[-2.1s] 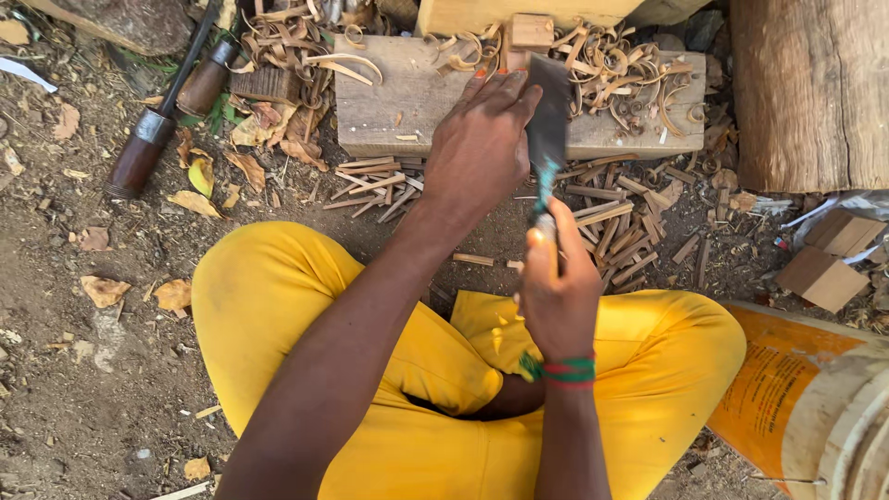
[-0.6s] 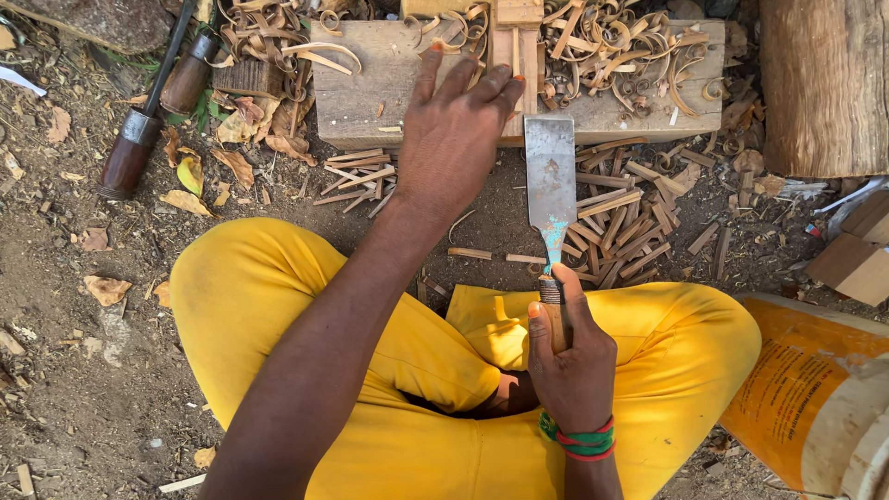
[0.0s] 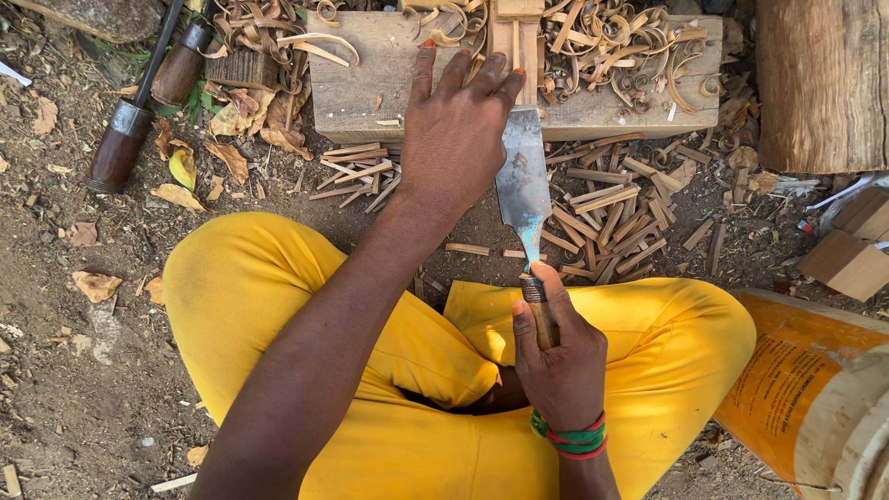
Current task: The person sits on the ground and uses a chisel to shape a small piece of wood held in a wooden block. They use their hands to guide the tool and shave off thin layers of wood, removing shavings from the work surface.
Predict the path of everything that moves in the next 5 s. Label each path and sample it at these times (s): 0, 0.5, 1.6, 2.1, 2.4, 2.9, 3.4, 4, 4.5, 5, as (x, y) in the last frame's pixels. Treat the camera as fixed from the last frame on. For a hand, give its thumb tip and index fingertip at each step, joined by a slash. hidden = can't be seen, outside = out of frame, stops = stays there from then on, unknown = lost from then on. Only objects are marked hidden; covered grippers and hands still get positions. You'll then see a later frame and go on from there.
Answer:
wide flat chisel with wooden handle: (529, 229) (529, 228) (529, 228) (538, 225) (542, 222) (534, 221) (512, 212) (517, 133) (614, 199) (627, 236)
left hand: (476, 119)/(512, 77) (479, 119)/(512, 76) (484, 118)/(511, 75) (483, 121)/(509, 74) (483, 129)/(508, 77) (486, 104)/(510, 74) (579, 221)/(631, 189) (594, 138)/(626, 122) (513, 119)/(549, 99) (502, 70)/(508, 35)
right hand: (517, 300)/(535, 266) (517, 300)/(535, 265) (519, 300)/(537, 265) (535, 297)/(550, 261) (542, 290)/(555, 255) (526, 289)/(540, 251) (500, 289)/(518, 265) (499, 220)/(514, 176) (589, 264)/(600, 229) (597, 301)/(612, 269)

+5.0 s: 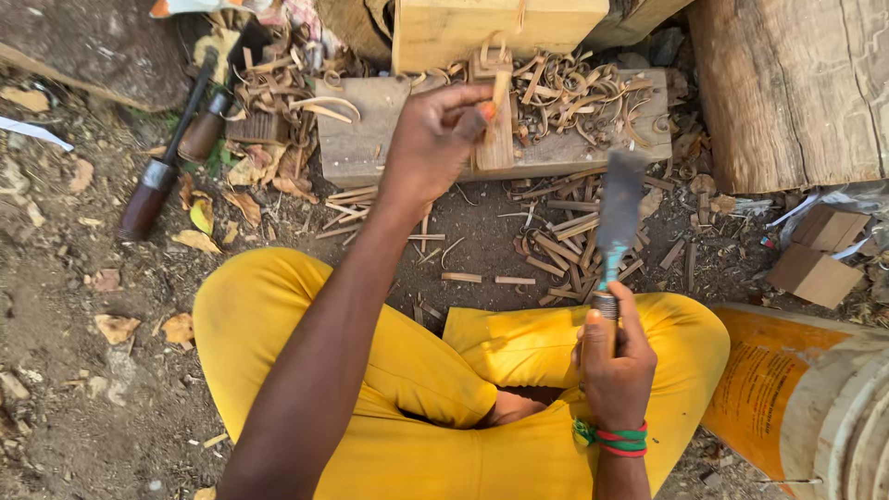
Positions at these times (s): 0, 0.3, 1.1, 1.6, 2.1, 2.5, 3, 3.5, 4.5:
wide flat chisel with wooden handle: (614, 253) (570, 256) (563, 269) (762, 302) (745, 290) (745, 285) (747, 284) (745, 283) (740, 278)
small thin wooden strip: (499, 94) (496, 155) hidden hidden hidden hidden hidden hidden hidden
small thin wooden strip: hidden hidden hidden hidden hidden (562, 251) (525, 170) (476, 98) (489, 93)
left hand: (493, 116)/(497, 88) (492, 133)/(478, 89) (377, 219)/(401, 186) (395, 173)/(412, 152) (543, 243)/(543, 241) (531, 246)/(541, 234) (520, 189)/(538, 165) (464, 100)/(456, 65) (491, 151)/(499, 128)
right hand: (592, 313)/(604, 284) (566, 315)/(582, 284) (567, 327)/(579, 295) (713, 368)/(740, 332) (710, 344)/(721, 316) (707, 341)/(721, 314) (704, 334)/(721, 312) (698, 333)/(719, 311) (693, 324)/(719, 303)

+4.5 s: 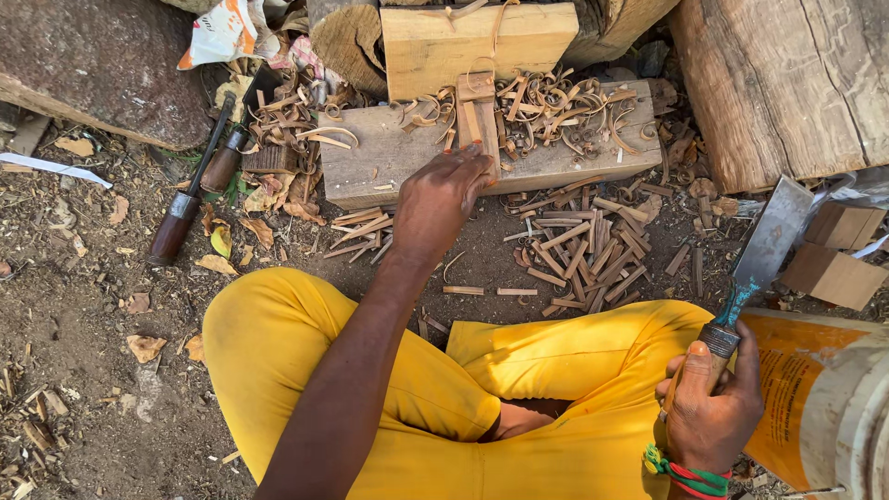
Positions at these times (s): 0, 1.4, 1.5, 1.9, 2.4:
wide flat chisel with wooden handle: (740, 292) (518, 271) (509, 273) (498, 273) (496, 268)
left hand: (480, 181)/(486, 160) (448, 189)/(479, 157) (453, 189)/(481, 156) stops
right hand: (695, 342)/(723, 318) (511, 344)/(535, 300) (501, 345)/(523, 302) (494, 342)/(516, 300) (493, 339)/(512, 297)

